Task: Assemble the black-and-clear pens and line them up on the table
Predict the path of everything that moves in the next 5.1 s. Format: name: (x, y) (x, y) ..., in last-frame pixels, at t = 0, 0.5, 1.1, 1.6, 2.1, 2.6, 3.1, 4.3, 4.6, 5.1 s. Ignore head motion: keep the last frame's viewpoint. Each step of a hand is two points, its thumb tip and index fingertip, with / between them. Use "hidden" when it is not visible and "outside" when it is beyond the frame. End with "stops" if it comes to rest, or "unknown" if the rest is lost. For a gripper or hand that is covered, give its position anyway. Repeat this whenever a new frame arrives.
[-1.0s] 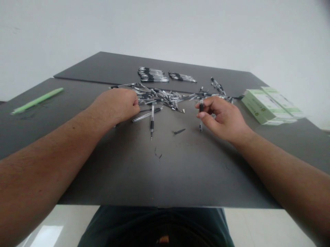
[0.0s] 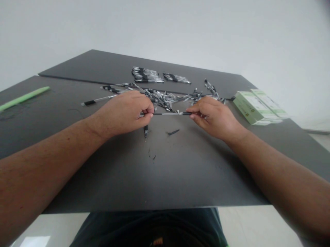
clear pen barrel with black grip: (196, 114) (195, 116) (188, 121) (188, 121) (188, 122) (185, 124) (184, 125) (185, 125) (190, 120) (190, 121)
thin black ink refill: (160, 114) (162, 115) (167, 121) (166, 120) (168, 121) (167, 124) (168, 125) (169, 126) hidden hidden
left hand: (149, 114)/(147, 117) (149, 115)/(147, 118) (163, 122)/(166, 121) (163, 127)/(167, 116) (158, 123)/(159, 122) (161, 126)/(163, 125) (160, 126)/(162, 128) (161, 128)/(164, 127) (140, 108)/(142, 109) (113, 112)/(107, 114)
right hand: (192, 115)/(185, 113) (191, 117)/(185, 115) (185, 122)/(179, 119) (184, 123)/(179, 120) (185, 123)/(178, 121) (182, 125)/(177, 123) (181, 127)/(177, 126) (183, 127)/(179, 127) (187, 122)/(182, 120) (187, 122)/(182, 121)

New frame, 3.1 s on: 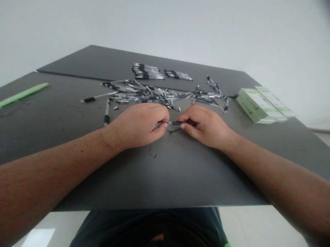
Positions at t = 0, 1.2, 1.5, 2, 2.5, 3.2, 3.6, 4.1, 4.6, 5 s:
clear pen barrel with black grip: (186, 123) (187, 123) (192, 118) (192, 119) (191, 120) (189, 121) (187, 122) (185, 126) stops
small silver pen tip cone: (116, 108) (116, 108) hidden hidden hidden (164, 120) (166, 122) (168, 126) stops
left hand: (161, 124)/(163, 126) (162, 126)/(165, 125) (140, 105)/(142, 106) (113, 109)/(107, 111) (127, 107)/(123, 109) (160, 119)/(161, 121) (161, 122)/(162, 123) (166, 125)/(167, 126) (165, 124)/(164, 125) (165, 125)/(164, 126)
right hand: (183, 125)/(178, 124) (184, 125)/(180, 125) (188, 120)/(184, 118) (188, 120)/(184, 119) (188, 121)/(183, 120) (186, 123)/(182, 122) (185, 124)/(180, 124) (183, 127)/(178, 127) (182, 126)/(177, 126) (181, 127)/(179, 129)

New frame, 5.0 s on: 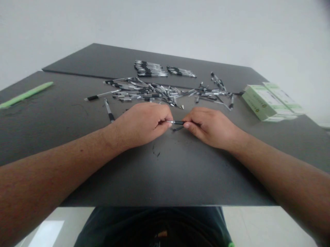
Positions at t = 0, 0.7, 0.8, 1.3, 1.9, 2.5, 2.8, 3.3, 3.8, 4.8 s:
clear pen barrel with black grip: (188, 123) (187, 125) (188, 125) (188, 125) (187, 127) (192, 118) (192, 119) (192, 119) (192, 121) (195, 111)
small silver pen tip cone: (172, 122) (172, 124) (172, 123) (172, 124) (172, 125) (177, 115) (177, 115) (177, 117) (177, 118) (184, 106)
left hand: (168, 123)/(167, 124) (169, 123)/(168, 125) (169, 123)/(168, 125) (168, 124)/(166, 127) (167, 125)/(165, 129) (151, 105)/(152, 106) (136, 94)/(142, 95) (127, 89)/(131, 91) (105, 70)/(111, 72) (150, 81)/(157, 82)
right hand: (184, 125)/(182, 128) (184, 125)/(183, 128) (184, 127)/(183, 127) (184, 127)/(183, 128) (184, 129)/(183, 129) (188, 121)/(187, 122) (189, 121)/(187, 122) (189, 122)/(187, 122) (190, 122)/(188, 123) (192, 113)/(190, 114)

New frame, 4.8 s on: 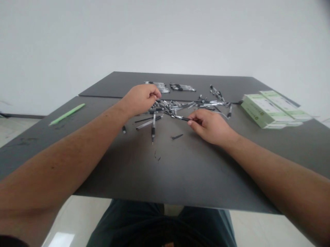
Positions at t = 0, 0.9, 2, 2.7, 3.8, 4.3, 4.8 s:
clear pen barrel with black grip: (192, 121) (194, 117) (194, 115) (195, 114) (194, 114) (196, 112) (194, 120)
small silver pen tip cone: (179, 117) (182, 112) (182, 111) (184, 109) (184, 108) (185, 105) (183, 109)
clear pen cap with black clip: hidden hidden hidden hidden hidden (178, 114) (181, 122)
left hand: (154, 98)/(160, 99) (166, 114)/(172, 116) (170, 119)/(174, 121) (170, 117)/(173, 116) (172, 116)/(168, 117) (174, 116)/(172, 121) (176, 121)/(176, 126)
right hand: (190, 122)/(188, 123) (192, 118)/(191, 119) (191, 117)/(191, 118) (193, 116)/(192, 117) (192, 115)/(191, 116) (192, 114)/(193, 114) (185, 122)/(190, 124)

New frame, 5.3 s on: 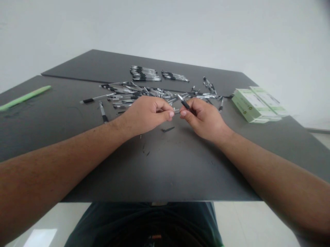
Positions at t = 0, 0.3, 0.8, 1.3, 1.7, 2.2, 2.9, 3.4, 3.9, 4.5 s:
clear pen barrel with black grip: (191, 110) (190, 111) (189, 109) (187, 111) (187, 112) (186, 112) (175, 100) (177, 104) (186, 109) (186, 114)
small silver pen tip cone: (180, 98) (178, 100) (176, 105) hidden hidden hidden hidden hidden hidden hidden
clear pen cap with black clip: (176, 111) (175, 111) (168, 103) (171, 108) (172, 108) (171, 109) (157, 94) (163, 100) (168, 105) (171, 108)
left hand: (171, 115)/(172, 116) (171, 112)/(172, 111) (164, 104)/(166, 102) (167, 107)/(173, 106) (167, 107)/(174, 106) (167, 107)/(174, 106) (156, 95)/(159, 94) (163, 100)/(165, 100) (168, 109)/(170, 104) (169, 111)/(171, 106)
right hand: (178, 111)/(182, 115) (178, 112)/(183, 114) (187, 110)/(182, 111) (185, 113)/(182, 114) (185, 113)/(184, 114) (184, 114)/(184, 115) (187, 107)/(184, 104) (187, 110)/(181, 106) (186, 113)/(182, 113) (182, 114)/(181, 117)

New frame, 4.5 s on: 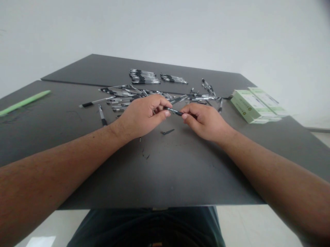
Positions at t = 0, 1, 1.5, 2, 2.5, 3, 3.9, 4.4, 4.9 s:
clear pen barrel with black grip: (185, 116) (186, 114) (186, 115) (186, 115) (195, 102) (177, 83) (174, 81) stops
clear pen cap with black clip: (171, 110) (168, 108) (171, 109) (171, 110) (183, 96) hidden hidden hidden hidden
left hand: (168, 113)/(170, 109) (164, 110)/(163, 109) (166, 110)/(166, 109) (166, 112)/(167, 109) (166, 115)/(171, 116) (168, 116)/(172, 118) (170, 122)/(173, 126) stops
right hand: (182, 116)/(180, 119) (185, 116)/(182, 117) (185, 116)/(183, 117) (185, 117)/(183, 117) (193, 102)/(190, 101) (178, 85)/(176, 85) (185, 97)/(183, 98) (215, 99)/(212, 99) (212, 100)/(207, 96)

